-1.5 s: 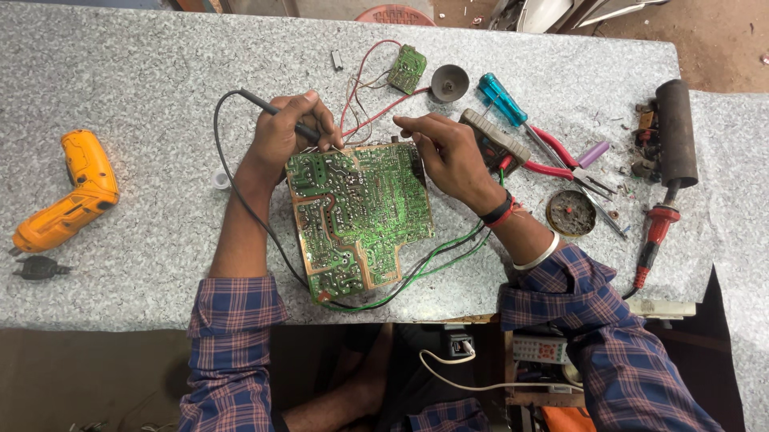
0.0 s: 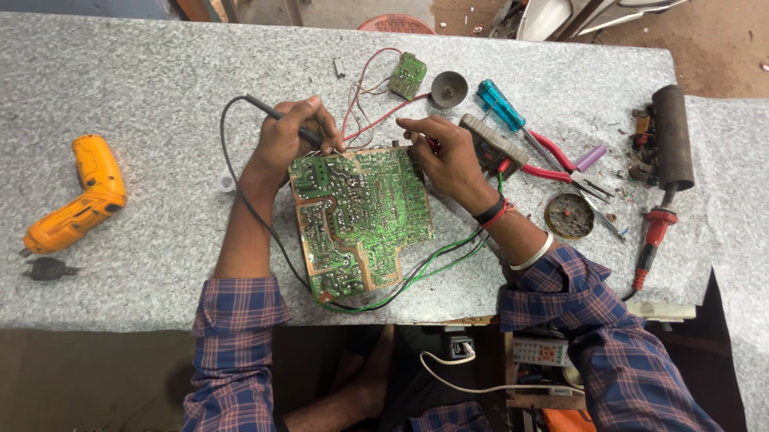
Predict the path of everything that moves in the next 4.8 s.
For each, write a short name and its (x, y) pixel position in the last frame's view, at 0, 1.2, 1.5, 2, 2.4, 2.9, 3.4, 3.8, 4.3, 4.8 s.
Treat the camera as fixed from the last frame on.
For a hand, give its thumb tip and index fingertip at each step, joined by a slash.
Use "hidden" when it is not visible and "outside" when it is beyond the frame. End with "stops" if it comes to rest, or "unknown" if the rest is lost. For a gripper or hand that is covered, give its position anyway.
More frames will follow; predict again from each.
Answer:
red multimeter probe: (435, 146) (431, 146) (425, 160) (426, 158) (425, 161) (421, 160) (420, 165) (420, 164) (425, 162) (430, 156)
right hand: (418, 139)/(400, 121) (409, 140)/(397, 125) (399, 155)/(386, 139) (399, 156)/(384, 141) (398, 154)/(384, 140) (398, 152)/(384, 136) (394, 158)/(379, 144) (393, 159)/(379, 145) (397, 156)/(384, 141) (407, 148)/(389, 133)

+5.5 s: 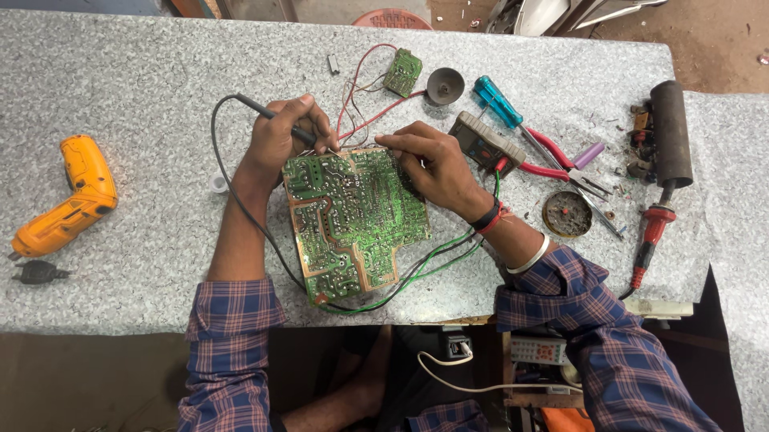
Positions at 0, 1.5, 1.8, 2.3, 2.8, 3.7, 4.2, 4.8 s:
red multimeter probe: (421, 161) (422, 156) (423, 157) (431, 144) (422, 158) (429, 146) (412, 152) (418, 159)
right hand: (400, 156)/(378, 139) (408, 151)/(382, 133) (405, 151)/(384, 133) (407, 139)/(389, 122) (396, 153)/(382, 137) (403, 137)/(390, 121) (392, 152)/(381, 135) (392, 153)/(378, 137)

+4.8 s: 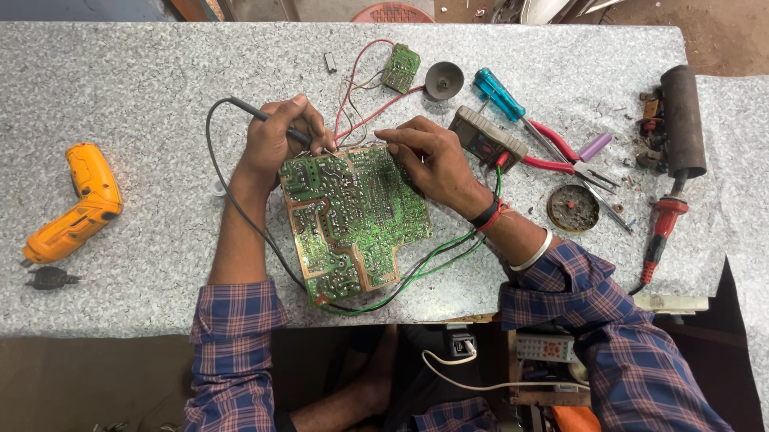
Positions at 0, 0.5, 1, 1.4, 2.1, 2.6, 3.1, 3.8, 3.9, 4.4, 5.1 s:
black multimeter probe: (280, 125) (281, 125) (281, 123) (285, 125) (284, 125) (280, 127) (252, 145) (266, 140) (271, 134) (286, 125) (300, 132)
red multimeter probe: (421, 155) (420, 155) (425, 148) (428, 144) (426, 146) (420, 152) (399, 171) (403, 164) (405, 159) (416, 147) (430, 154)
left hand: (297, 96)/(318, 130) (299, 95)/(318, 129) (298, 94)/(319, 127) (301, 97)/(322, 124) (303, 100)/(323, 120) (302, 100)/(321, 120) (271, 120)/(289, 144) (282, 111)/(301, 132) (286, 107)/(304, 128) (303, 100)/(321, 120) (317, 107)/(334, 127)
right hand: (394, 149)/(379, 134) (397, 149)/(379, 135) (404, 139)/(385, 125) (405, 138)/(390, 126) (401, 141)/(387, 128) (399, 145)/(384, 132) (384, 165)/(368, 146) (386, 158)/(369, 142) (394, 157)/(371, 138) (396, 144)/(382, 131) (422, 149)/(392, 135)

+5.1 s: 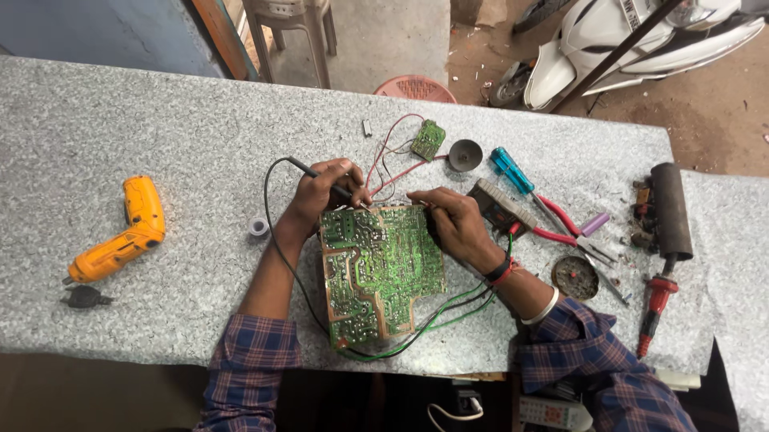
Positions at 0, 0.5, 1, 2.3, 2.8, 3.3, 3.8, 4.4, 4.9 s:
black multimeter probe: (328, 182) (328, 179) (321, 178) (319, 180) (311, 176) stops
left hand: (346, 162)/(359, 181) (346, 158)/(359, 177) (342, 158)/(355, 178) (340, 158)/(352, 179) (289, 135)/(344, 168) (291, 134)/(344, 171) (300, 135)/(338, 181) (319, 141)/(339, 185) (318, 142)/(338, 186)

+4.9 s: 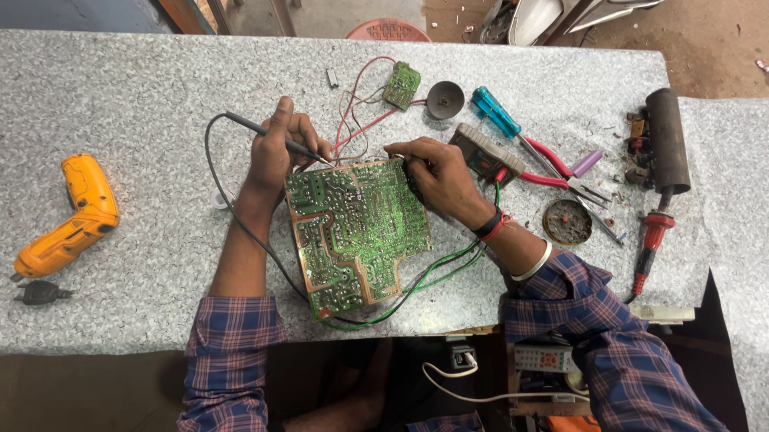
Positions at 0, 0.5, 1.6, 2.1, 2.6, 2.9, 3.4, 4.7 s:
black multimeter probe: (278, 139) (276, 137) (308, 147) (314, 148) (315, 148) (317, 146) (316, 145) (279, 139)
red multimeter probe: (427, 166) (427, 166) (410, 181) (426, 181) (424, 188) (424, 193) (428, 167) (427, 161)
left hand: (281, 99)/(310, 148) (270, 98)/(302, 156) (295, 107)/(316, 147) (304, 116)/(325, 147) (310, 117)/(328, 148) (311, 113)/(331, 145) (304, 111)/(324, 144) (287, 99)/(306, 152)
right hand: (414, 159)/(390, 148) (414, 158)/(391, 147) (394, 183)/(384, 169) (405, 173)/(392, 171) (403, 183)/(384, 180) (402, 184)/(383, 179) (407, 159)/(398, 155) (407, 157)/(393, 147)

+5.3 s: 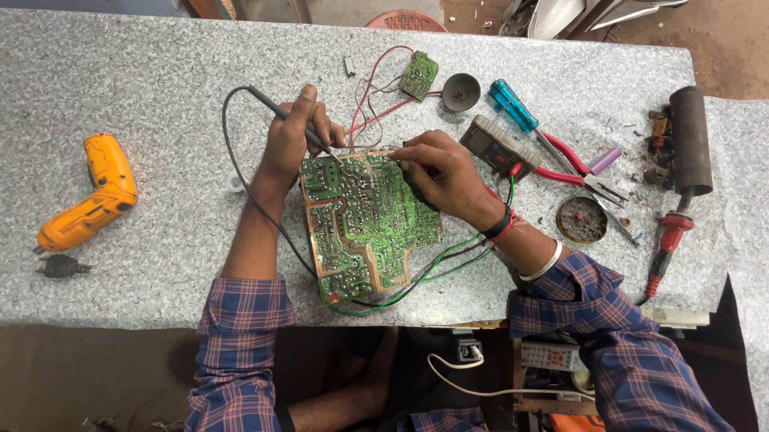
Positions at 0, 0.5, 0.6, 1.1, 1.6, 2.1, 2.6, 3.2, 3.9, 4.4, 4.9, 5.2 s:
black multimeter probe: (293, 122) (290, 124) (290, 123) (291, 124) (293, 123) (289, 125) (283, 128) (288, 124) (284, 124) (286, 123) (298, 121) (309, 125)
red multimeter probe: (436, 173) (436, 174) (435, 173) (446, 150) (435, 173) (435, 178) (453, 180) (447, 180) (443, 166) (432, 163) (446, 156) (444, 159)
right hand: (406, 166)/(394, 157) (406, 164)/(395, 155) (406, 163)/(395, 154) (425, 142)/(415, 132) (409, 166)/(397, 157) (407, 171)/(395, 160) (407, 170)/(393, 155) (405, 174)/(392, 161) (415, 156)/(403, 147) (413, 160)/(402, 151) (423, 149)/(412, 142) (419, 151)/(410, 143)

